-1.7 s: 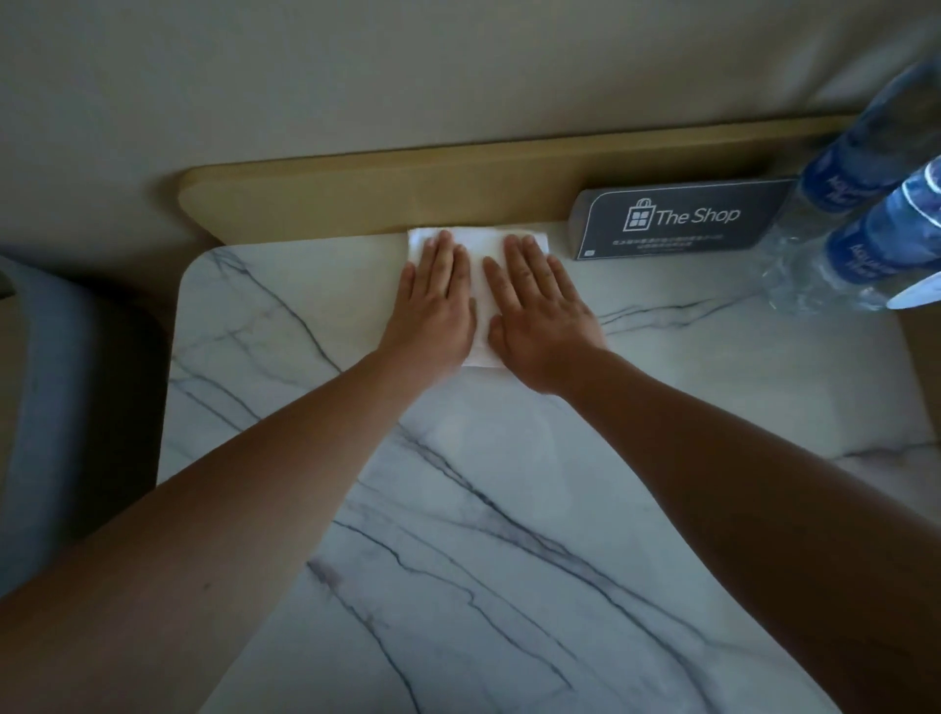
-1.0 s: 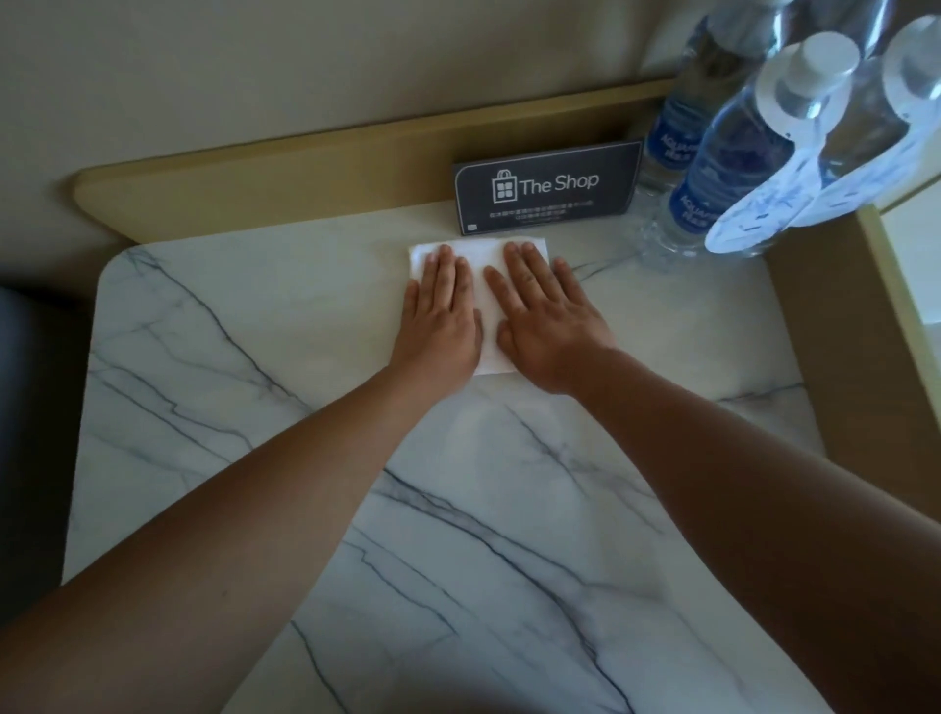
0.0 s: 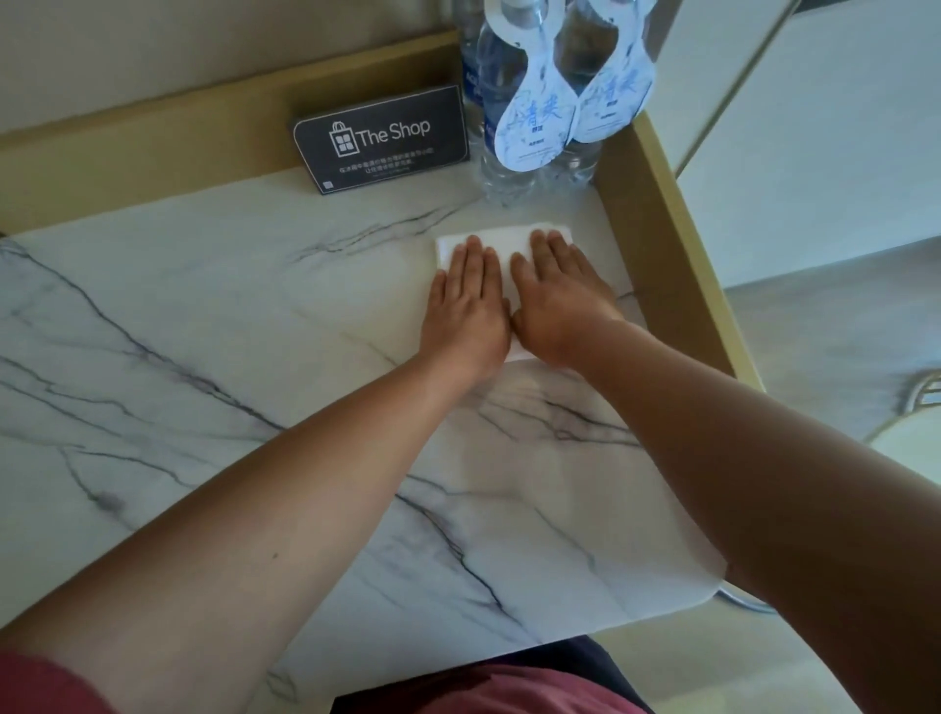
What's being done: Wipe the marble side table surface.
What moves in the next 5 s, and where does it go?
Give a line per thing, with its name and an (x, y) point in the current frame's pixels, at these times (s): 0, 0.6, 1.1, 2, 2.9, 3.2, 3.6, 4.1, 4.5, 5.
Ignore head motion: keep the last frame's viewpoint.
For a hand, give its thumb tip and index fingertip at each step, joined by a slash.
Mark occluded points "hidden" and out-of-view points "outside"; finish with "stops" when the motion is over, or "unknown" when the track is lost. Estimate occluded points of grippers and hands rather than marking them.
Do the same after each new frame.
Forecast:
folded white cloth: (507, 290) (577, 362) (604, 489) (621, 584) (339, 653) (270, 661) (171, 687) outside outside outside
left hand: (497, 295)/(483, 248) (576, 376)/(561, 317) (593, 518)/(591, 442) (573, 630)/(579, 559) outside/(292, 643) outside/(209, 660) outside/(93, 694) outside outside outside
right hand: (512, 298)/(518, 248) (589, 367)/(595, 315) (625, 504)/(636, 441) (666, 609)/(639, 546) (395, 652)/(340, 598) (317, 675)/(277, 610) (221, 706)/(185, 631) outside/(40, 670) outside outside

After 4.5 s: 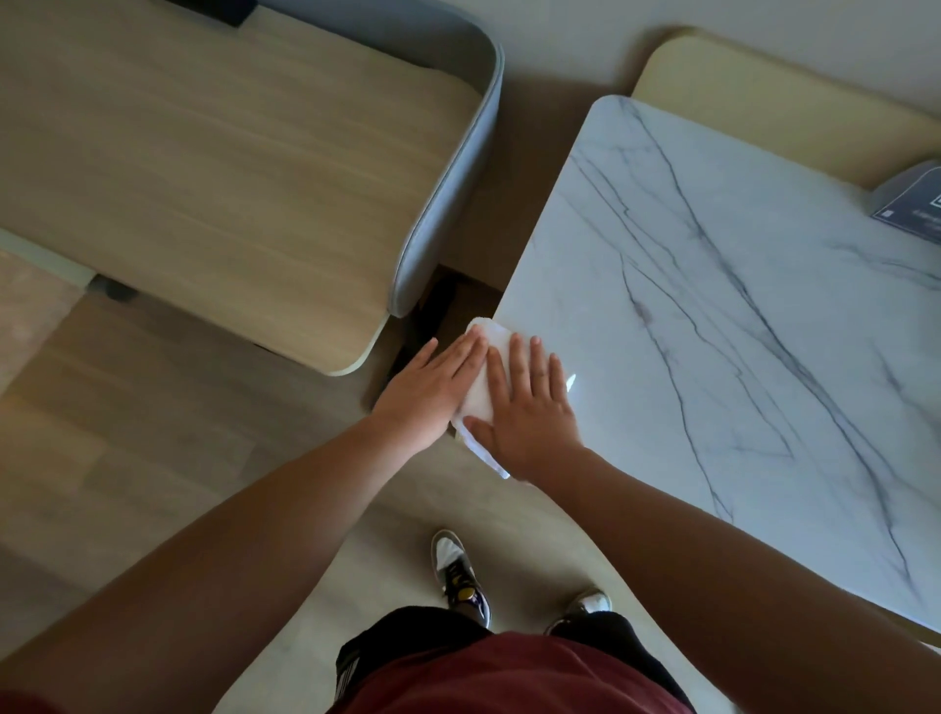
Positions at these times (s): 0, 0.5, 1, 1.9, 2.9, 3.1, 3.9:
folded white cloth: (500, 395) (507, 372) (540, 296) (602, 166) (747, 205) (776, 234) (701, 391)
left hand: (452, 386)/(480, 337) (490, 338)/(488, 309) (527, 265)/(521, 244) (594, 129)/(587, 117) (748, 188)/(747, 154) (788, 214)/(778, 185) (696, 387)/(683, 347)
right hand: (467, 412)/(498, 352) (477, 371)/(499, 313) (520, 288)/(538, 239) (583, 155)/(600, 109) (749, 198)/(767, 160) (773, 231)/(799, 194) (701, 394)/(714, 369)

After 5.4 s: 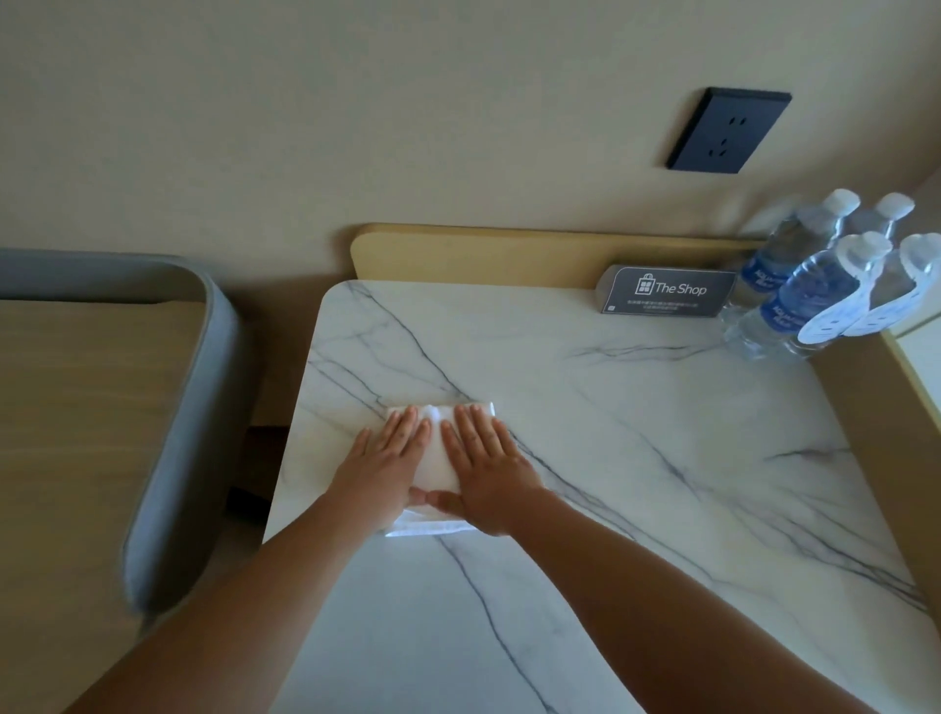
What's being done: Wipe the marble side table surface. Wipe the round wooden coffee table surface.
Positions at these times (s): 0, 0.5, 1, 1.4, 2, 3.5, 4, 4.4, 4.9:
folded white cloth: (438, 467) (436, 369) (441, 336) (482, 347) (567, 379) (851, 557) (885, 708) outside outside
left hand: (438, 488)/(425, 416) (430, 386)/(429, 325) (442, 350)/(429, 295) (479, 359)/(472, 307) (563, 390)/(563, 333) (833, 570)/(831, 502) (857, 703)/(881, 656) outside outside
right hand: (433, 488)/(450, 418) (427, 381)/(444, 333) (435, 343)/(448, 301) (480, 349)/(490, 313) (562, 386)/(584, 346) (903, 589)/(863, 528) outside/(915, 676) outside outside

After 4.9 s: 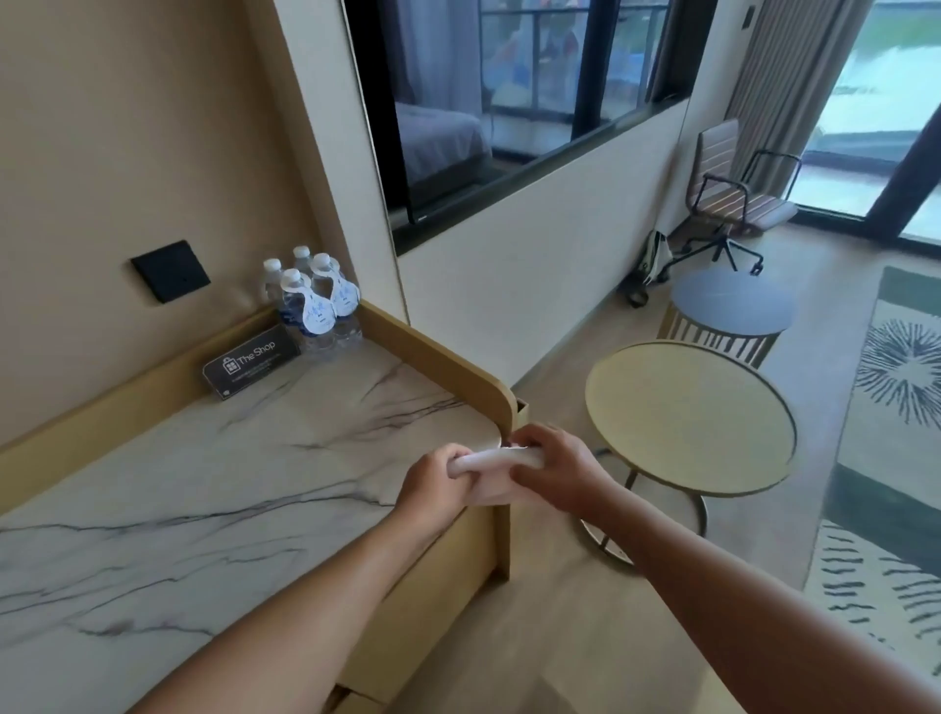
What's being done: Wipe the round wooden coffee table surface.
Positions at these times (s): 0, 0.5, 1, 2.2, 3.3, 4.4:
folded white cloth: (497, 474) (726, 418) (805, 362) (758, 332) (721, 395) (705, 399)
left hand: (475, 464)/(482, 464) (689, 390)/(689, 374) (776, 341)/(764, 318) (732, 342)/(732, 336) (704, 406)/(691, 389) (667, 422)/(636, 405)
right hand: (514, 471)/(512, 444) (765, 396)/(738, 374) (851, 360)/(844, 327) (778, 324)/(782, 322) (725, 378)/(723, 380) (691, 413)/(670, 394)

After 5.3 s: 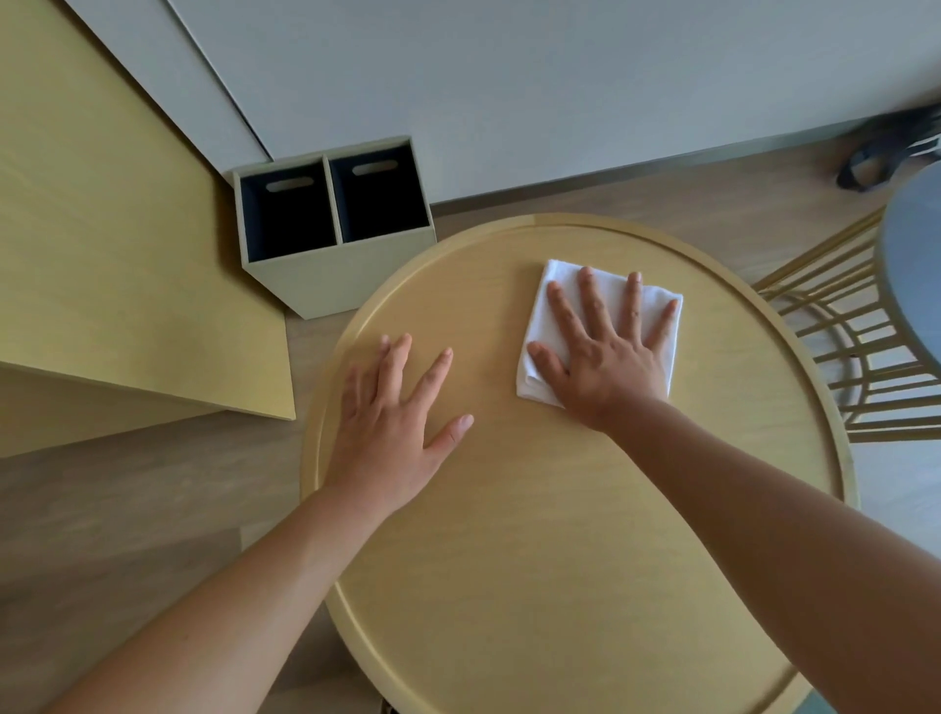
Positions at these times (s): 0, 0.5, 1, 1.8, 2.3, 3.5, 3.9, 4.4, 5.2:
folded white cloth: (600, 337) (507, 330) (413, 449) (545, 665) (692, 612) (690, 317) (590, 281) (458, 311) (413, 567)
left hand: (465, 413)/(443, 348) (400, 410)/(378, 346) (342, 457)/(333, 393) (467, 571)/(458, 497) (631, 561)/(614, 494) (571, 340)/(559, 292) (469, 327)/(454, 277) (361, 362)/(344, 311) (359, 479)/(347, 414)
right hand: (537, 341)/(558, 282) (446, 339)/(462, 277) (342, 472)/(356, 394) (477, 710)/(477, 605) (622, 634)/(628, 545) (628, 318)/(648, 262) (530, 289)/(550, 233) (399, 325)/(418, 264) (342, 604)/(355, 519)

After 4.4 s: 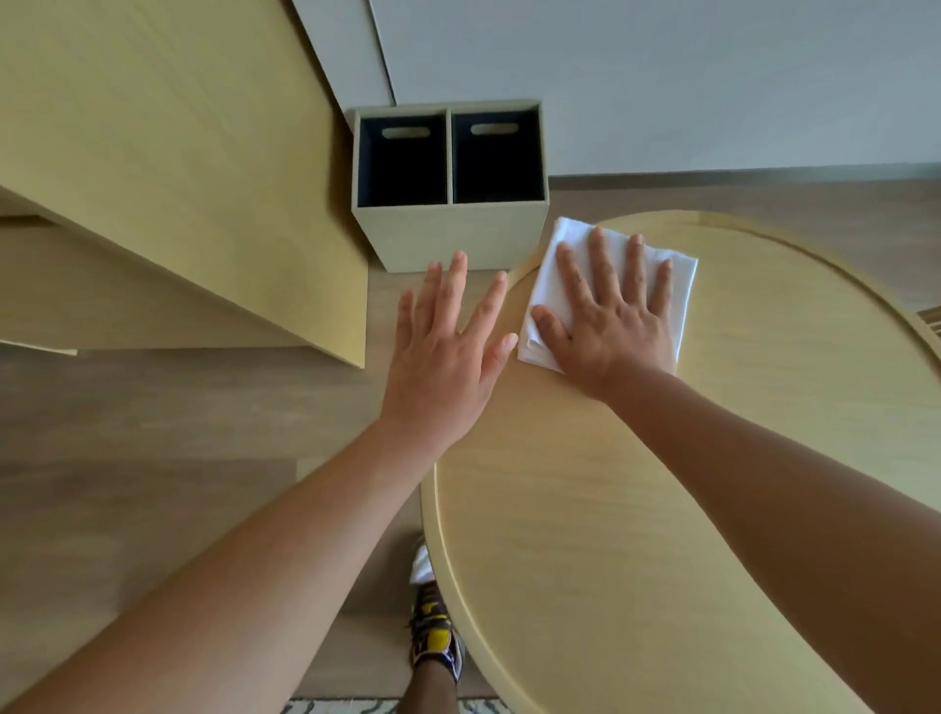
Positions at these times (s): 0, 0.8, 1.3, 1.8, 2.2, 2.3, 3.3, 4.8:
folded white cloth: (607, 302) (521, 551) (649, 679) (820, 656) (935, 528) (937, 486) (577, 295) (833, 693)
left hand: (506, 336)/(494, 279) (495, 456)/(486, 386) (678, 520)/(673, 446) (851, 530)/(838, 459) (873, 466)/(862, 403) (863, 444)/(852, 383) (492, 351)/(479, 296) (888, 561)/(892, 482)
right hand: (543, 305)/(572, 244) (450, 570)/(467, 490) (577, 692)/(595, 598) (748, 658)/(763, 572) (859, 511)/(889, 444) (862, 469)/(892, 407) (512, 301)/(531, 240) (755, 705)/(772, 614)

